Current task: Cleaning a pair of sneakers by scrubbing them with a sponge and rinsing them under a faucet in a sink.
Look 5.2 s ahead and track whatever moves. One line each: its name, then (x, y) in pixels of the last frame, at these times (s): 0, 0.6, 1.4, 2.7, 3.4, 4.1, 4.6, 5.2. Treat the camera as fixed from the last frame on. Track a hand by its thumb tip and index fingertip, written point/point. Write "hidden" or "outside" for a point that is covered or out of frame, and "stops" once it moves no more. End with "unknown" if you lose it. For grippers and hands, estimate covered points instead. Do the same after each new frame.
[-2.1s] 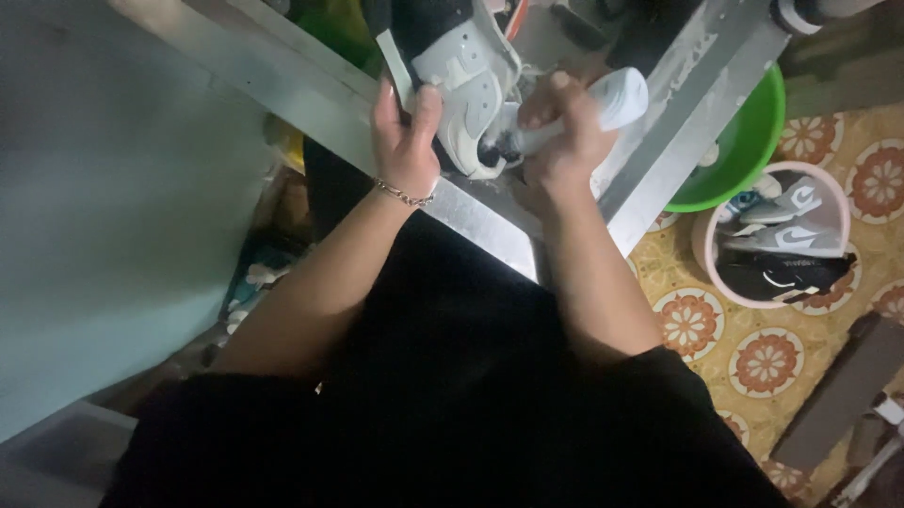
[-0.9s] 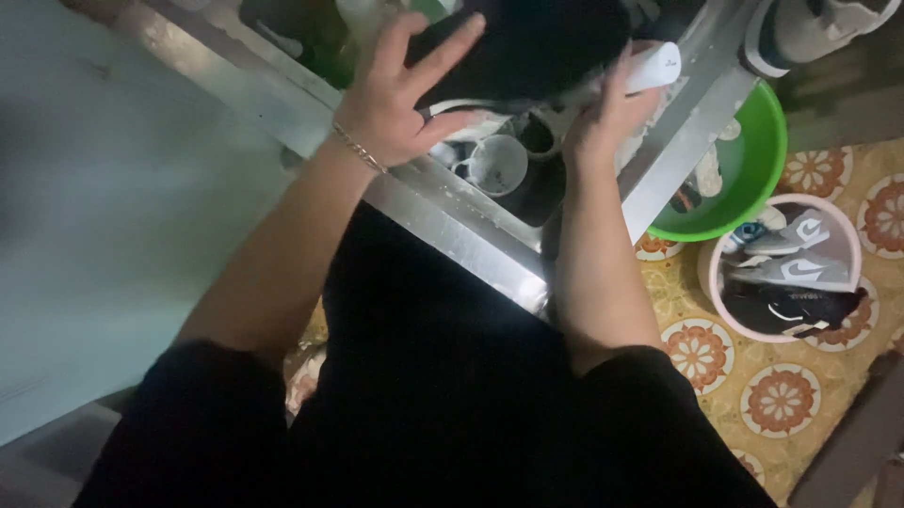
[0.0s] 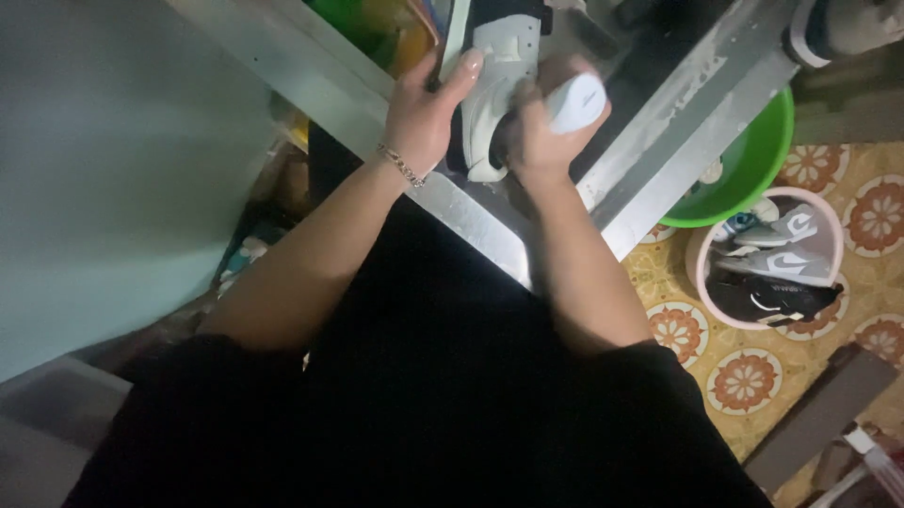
black and white sneaker without laces: (494, 73) (497, 77) (506, 75) (496, 75) (505, 94) (510, 100) (515, 108) (523, 108)
white cleaner bottle with brush tip: (562, 113) (584, 102) (600, 89) (567, 155) (603, 187) (583, 197) (603, 170) (581, 212)
left hand: (470, 67)/(479, 52) (470, 76)/(476, 55) (476, 71)/(486, 53) (469, 78)/(476, 54) (494, 108)/(469, 65) (489, 119)/(472, 72) (494, 120)/(495, 103) (498, 122)/(500, 127)
right hand: (527, 83)/(580, 66) (633, 102)/(582, 55) (647, 82)/(608, 50) (610, 97)/(568, 138) (619, 142)/(619, 151) (545, 167)/(566, 175) (581, 130)/(618, 122) (547, 185)/(558, 206)

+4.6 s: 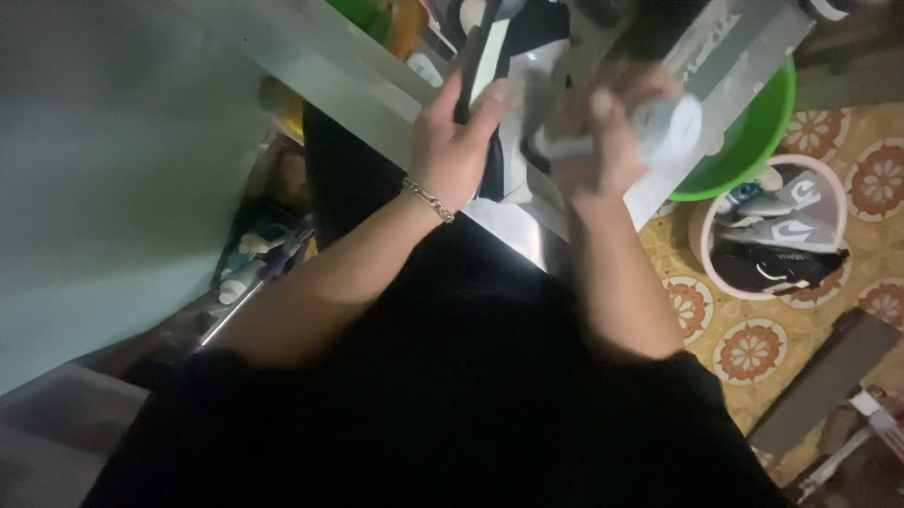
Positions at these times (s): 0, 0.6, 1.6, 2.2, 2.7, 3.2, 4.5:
black and white sneaker without laces: (520, 78) (529, 77) (532, 75) (526, 86) (519, 80) (500, 134) (491, 134)
white cleaner bottle with brush tip: (619, 137) (599, 182) (588, 188) (614, 137) (608, 186) (647, 132) (605, 162)
left hand: (500, 91)/(498, 75) (505, 92)/(505, 99) (502, 87)/(503, 69) (500, 88)/(505, 72) (482, 81)/(495, 78) (455, 136)/(474, 147) (419, 154)/(419, 179)
right hand: (593, 96)/(634, 84) (561, 155)/(574, 177) (532, 162)/(583, 144) (579, 90)/(601, 102) (584, 151)/(593, 173) (636, 73)/(644, 95) (575, 120)/(589, 127)

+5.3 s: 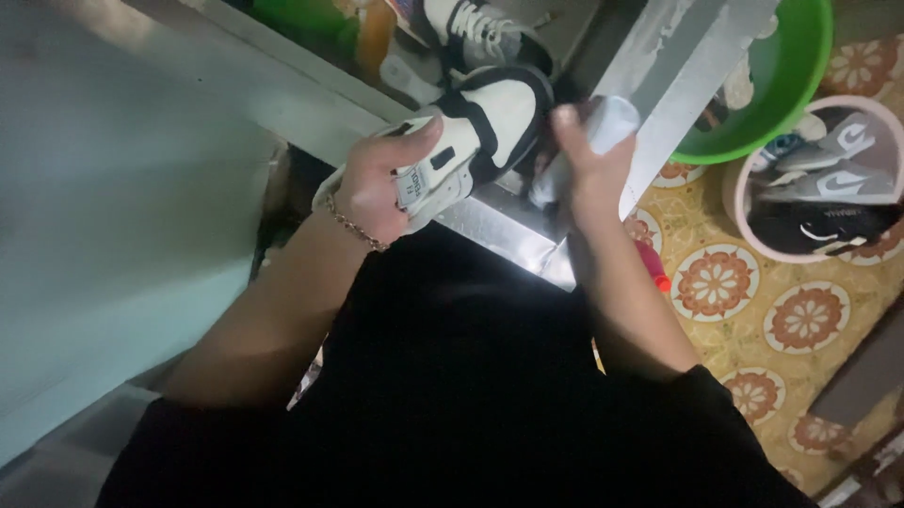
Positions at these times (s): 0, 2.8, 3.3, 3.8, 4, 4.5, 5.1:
black and white sneaker without laces: (459, 144) (489, 150) (480, 136) (475, 141) (478, 135) (463, 126) (488, 20)
white cleaner bottle with brush tip: (583, 151) (558, 36) (618, 109) (593, 114) (593, 138) (624, 64) outside
left hand: (436, 134)/(468, 138) (448, 137)/(468, 96) (426, 119)/(455, 87) (434, 101)/(455, 83) (425, 103)/(451, 89) (401, 102)/(441, 77) outside
right hand: (546, 109)/(580, 110) (504, 8)/(547, 2) (570, 62)/(607, 38) (525, 83)/(566, 79) (525, 98)/(558, 91) (560, 44)/(579, 36) outside

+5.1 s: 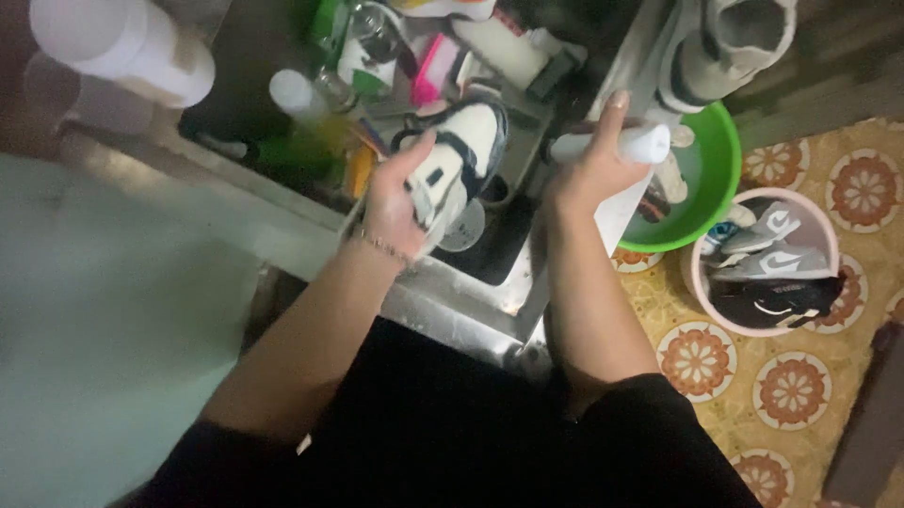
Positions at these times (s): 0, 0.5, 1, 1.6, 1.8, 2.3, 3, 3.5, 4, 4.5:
black and white sneaker without laces: (452, 167) (457, 84) (435, 103) stops
black and white sneaker with laces: (454, 171) (454, 171) (450, 161) (444, 209) (430, 245) (427, 288) (448, 286) (441, 282) (429, 289) (433, 285)
white cleaner bottle with brush tip: (610, 147) (605, 129) (580, 107) (506, 138) (481, 149) stops
left hand: (437, 133)/(461, 136) (445, 47)/(437, 61) (506, 195)/(493, 187) (442, 319)/(446, 301) (443, 357)/(433, 349) (428, 331)/(413, 304) (422, 329)/(422, 297) (425, 326)/(418, 296) (428, 331)/(417, 308) (423, 310)/(417, 308)
right hand: (620, 97)/(615, 126) (604, 67)/(613, 93) (568, 61)/(609, 75) (487, 163)/(498, 152) (462, 273)/(471, 240) (461, 306)/(462, 309) (573, 242)/(560, 250) (605, 202)/(651, 242) (552, 490)/outside outside

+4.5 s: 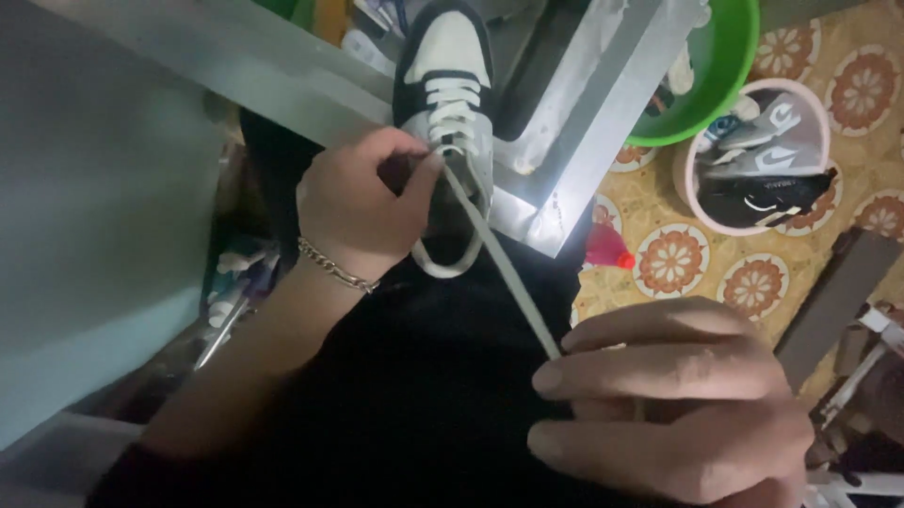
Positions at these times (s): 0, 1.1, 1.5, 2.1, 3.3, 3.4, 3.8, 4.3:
left hand: (437, 155)/(426, 160) (431, 150)/(425, 136) (420, 112)/(420, 123) (409, 130)/(380, 81) (371, 125)/(381, 78) (339, 110)/(365, 82) (304, 38)/(325, 104) outside
right hand: (643, 468)/(554, 477) (473, 224)/(504, 130) (477, 224)/(522, 112) (488, 209)/(549, 105) (506, 203)/(561, 113) (502, 203)/(555, 118) (501, 206)/(541, 124) (498, 208)/(527, 132)

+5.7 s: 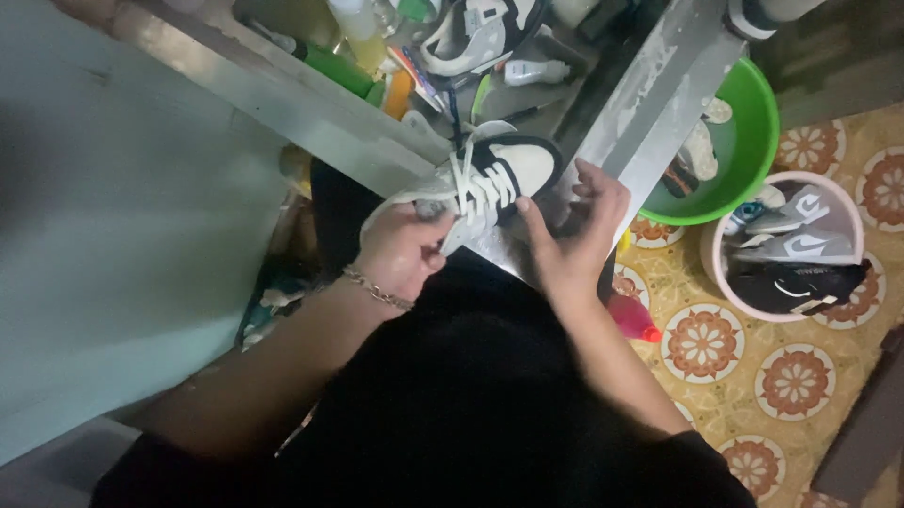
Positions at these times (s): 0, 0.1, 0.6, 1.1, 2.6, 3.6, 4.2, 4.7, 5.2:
black and white sneaker with laces: (473, 190) (479, 189) (474, 172) (477, 161) (442, 98) (434, 100) (448, 101) (489, 113) (442, 80)
left hand: (461, 207)/(450, 210) (465, 215)/(454, 214) (485, 209)/(479, 234) (484, 204)/(480, 163) (440, 122)/(433, 132) (420, 123)/(422, 132) (459, 154)/(459, 173) (491, 178)/(488, 203) (464, 134)/(458, 142)
right hand: (515, 201)/(563, 179) (499, 210)/(523, 208) (509, 198)/(507, 209) (500, 193)/(511, 207) (548, 129)/(548, 160) (457, 154)/(458, 138) (470, 164)/(489, 172) (564, 156)/(560, 166) (569, 135)/(573, 142)

